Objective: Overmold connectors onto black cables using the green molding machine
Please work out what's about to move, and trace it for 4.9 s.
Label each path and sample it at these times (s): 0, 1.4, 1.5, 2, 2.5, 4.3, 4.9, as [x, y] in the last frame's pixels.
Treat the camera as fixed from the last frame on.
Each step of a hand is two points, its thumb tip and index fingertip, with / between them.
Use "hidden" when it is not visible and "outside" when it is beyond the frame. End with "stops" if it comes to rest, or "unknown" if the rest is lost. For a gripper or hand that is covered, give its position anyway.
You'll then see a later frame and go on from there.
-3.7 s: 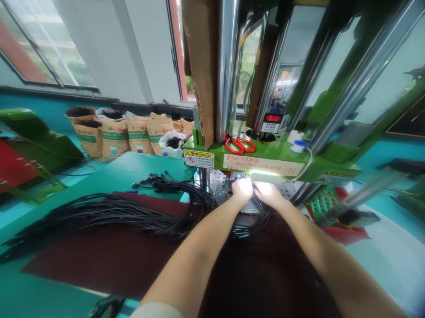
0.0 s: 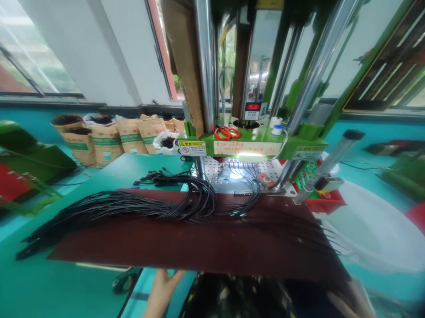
small bunch of black cables: [309, 230] [309, 230] [309, 230] [309, 230] [321, 238] [281, 268] [297, 268]
right hand: [330, 291]/[325, 273] [311, 271]/[315, 269] [311, 271]/[316, 269] [316, 272]/[318, 261] [335, 236]/[329, 224] unknown

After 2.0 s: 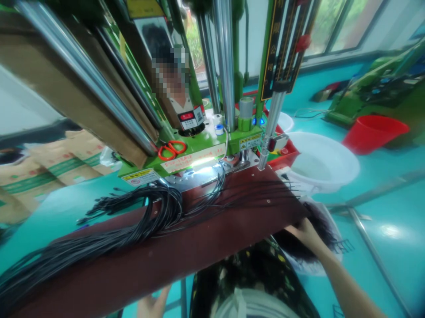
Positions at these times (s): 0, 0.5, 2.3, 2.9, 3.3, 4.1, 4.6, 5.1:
metal connector fixture bar: [216, 179] [216, 179] [216, 179] [216, 179] [223, 175] [263, 190] [258, 186] [263, 186]
small bunch of black cables: [272, 194] [281, 194] [230, 256] [254, 240] [224, 235] [252, 234] [257, 229] [244, 224]
right hand: [286, 220]/[287, 210] [294, 185]/[289, 177] unknown

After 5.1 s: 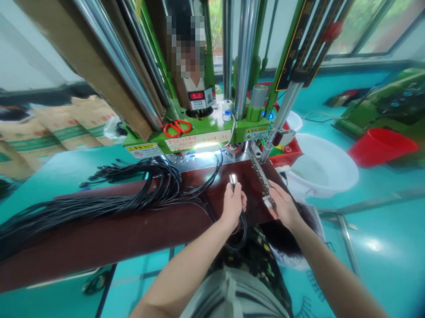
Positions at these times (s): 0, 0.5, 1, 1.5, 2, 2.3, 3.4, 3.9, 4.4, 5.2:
metal connector fixture bar: [262, 178] [257, 179] [256, 180] [254, 179] [257, 180] [254, 180] [251, 186] [248, 186] [248, 189] [250, 185]
small bunch of black cables: [238, 208] [243, 216] [244, 214] [246, 212] [243, 214] [243, 213] [241, 215] [240, 216] [241, 217] [242, 214]
left hand: [244, 183]/[245, 189] [261, 197]/[258, 204] [254, 188]/[253, 198] [256, 188]/[250, 194] [244, 180]/[242, 188] [248, 183]/[244, 191] [242, 183]/[237, 198] [232, 179]/[233, 189] [231, 178]/[229, 192] [231, 184]/[230, 186]
right hand: [269, 188]/[264, 181] [268, 191]/[261, 185] [266, 192]/[260, 185] [266, 190]/[258, 184] [266, 190]/[259, 184] [264, 191]/[257, 185] [263, 194]/[255, 188] [260, 194]/[254, 188] [261, 196]/[254, 190] [261, 195]/[258, 194]

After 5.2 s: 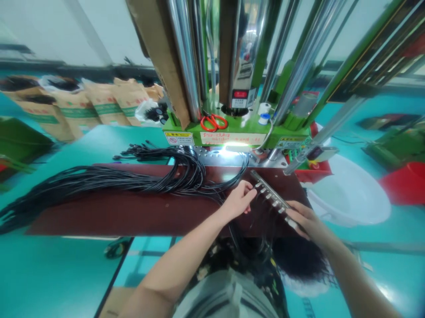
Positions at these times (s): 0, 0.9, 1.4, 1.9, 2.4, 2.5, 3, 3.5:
metal connector fixture bar: [274, 195] [255, 176] stops
small bunch of black cables: [262, 223] [263, 207] stops
left hand: [256, 189]/[253, 191] [236, 177]/[233, 180] stops
right hand: [285, 209]/[279, 206] [273, 172]/[270, 172] stops

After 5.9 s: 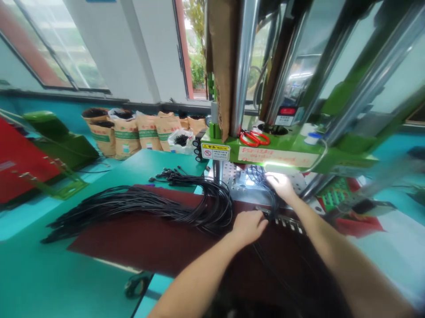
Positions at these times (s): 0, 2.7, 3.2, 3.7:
metal connector fixture bar: [260, 176] hidden [283, 202] [269, 199]
small bunch of black cables: [272, 199] [253, 217] [222, 195] [205, 183]
small bunch of black cables: [296, 252] [292, 260] [292, 260] [303, 270]
left hand: [268, 221]/[262, 222] [256, 218]/[257, 231] unknown

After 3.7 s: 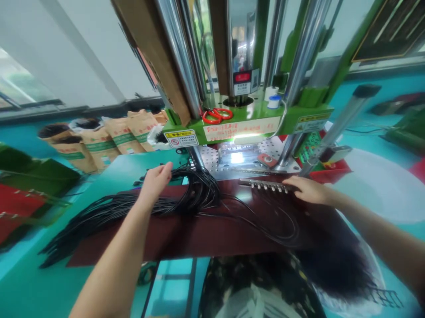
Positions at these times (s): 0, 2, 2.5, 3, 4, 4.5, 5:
metal connector fixture bar: [267, 184] [250, 149] [244, 149] [244, 151] hidden hidden hidden
small bunch of black cables: [282, 219] [255, 168] [256, 171] stops
left hand: [180, 167]/[178, 180] [247, 152]/[250, 154] [233, 157]/[231, 154] [234, 151]/[234, 151] [242, 149]/[242, 148] [238, 150]/[241, 150] [238, 148]/[238, 148]
right hand: [294, 188]/[281, 183] [252, 142]/[252, 140] [255, 151]/[254, 152] [254, 147]/[252, 147] [247, 151]/[245, 150] stops

